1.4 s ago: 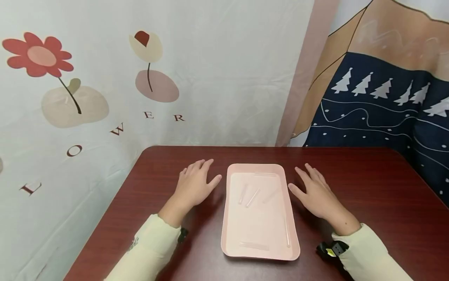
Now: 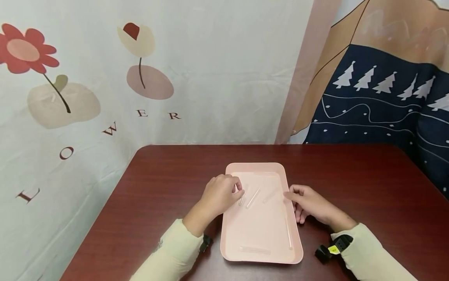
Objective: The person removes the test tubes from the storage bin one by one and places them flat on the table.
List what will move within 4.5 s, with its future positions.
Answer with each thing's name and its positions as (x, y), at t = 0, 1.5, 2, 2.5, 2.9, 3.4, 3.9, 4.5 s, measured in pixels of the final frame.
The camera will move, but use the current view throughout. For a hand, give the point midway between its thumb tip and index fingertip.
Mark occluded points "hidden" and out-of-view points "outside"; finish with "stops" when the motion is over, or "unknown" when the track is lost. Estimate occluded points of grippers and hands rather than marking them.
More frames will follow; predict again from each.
clear glass test tube: (243, 195) (243, 193) (245, 195) (246, 195) (247, 195) (247, 185) (242, 176) (234, 173)
left hand: (235, 192) (232, 202) (232, 204) (231, 203) (232, 201) (233, 195) (229, 187) (222, 185)

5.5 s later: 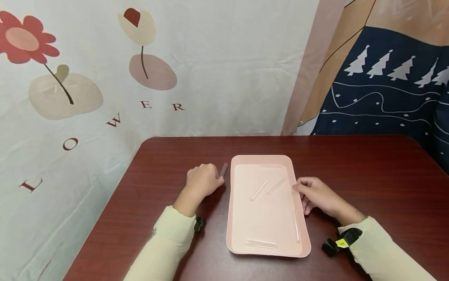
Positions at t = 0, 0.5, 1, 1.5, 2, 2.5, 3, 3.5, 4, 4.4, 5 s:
left hand: (211, 182) (209, 186) (211, 184) (212, 179) (221, 177) (230, 177) (242, 186) (245, 192) (243, 199) stops

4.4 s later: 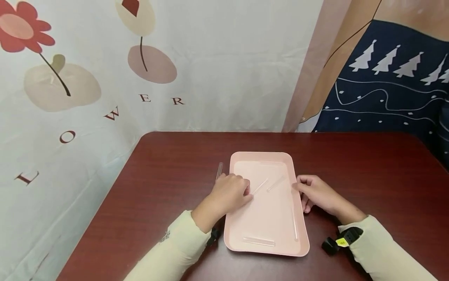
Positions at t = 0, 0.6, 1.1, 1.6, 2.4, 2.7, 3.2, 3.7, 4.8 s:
clear glass test tube: (260, 187) (260, 187) (260, 188) (257, 186) (257, 184) (253, 169) (242, 158) (229, 156) (214, 169)
left hand: (241, 197) (242, 196) (240, 196) (240, 195) (238, 186) (236, 181) (225, 171) (214, 169) (202, 181)

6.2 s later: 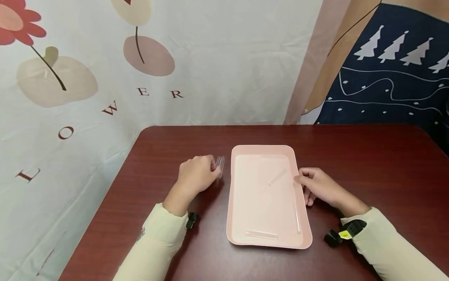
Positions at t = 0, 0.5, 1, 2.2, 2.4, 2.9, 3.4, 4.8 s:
left hand: (207, 171) (219, 172) (233, 176) (259, 182) (261, 184) (262, 187) (263, 186) (256, 181)

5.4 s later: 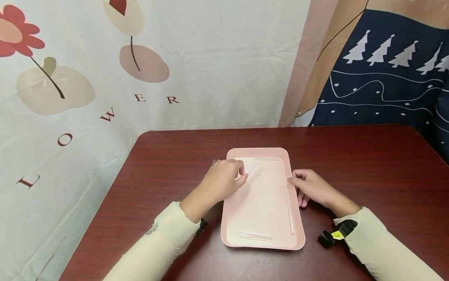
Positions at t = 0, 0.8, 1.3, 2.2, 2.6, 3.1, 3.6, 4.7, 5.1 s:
clear glass test tube: (253, 165) (223, 161) (212, 162) (209, 170) stops
left hand: (237, 176) (209, 174) (199, 174) (196, 182) (197, 183) (199, 182) (228, 192) (246, 232) (246, 238)

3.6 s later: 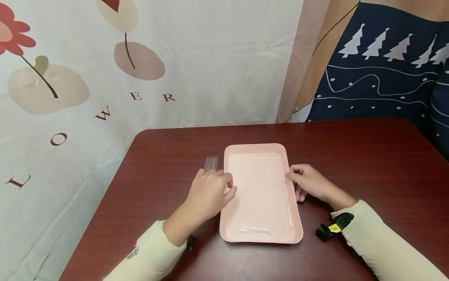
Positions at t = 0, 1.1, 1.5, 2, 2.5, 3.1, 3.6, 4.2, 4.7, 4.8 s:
clear glass test tube: (255, 231) (255, 231) (257, 233) (254, 229) (245, 225) (245, 213) (247, 212) (248, 212) (251, 208) (251, 208)
left hand: (225, 189) (244, 229) (244, 234) (241, 224) (243, 219) (243, 215) (238, 216) (238, 215) (241, 209) (242, 208)

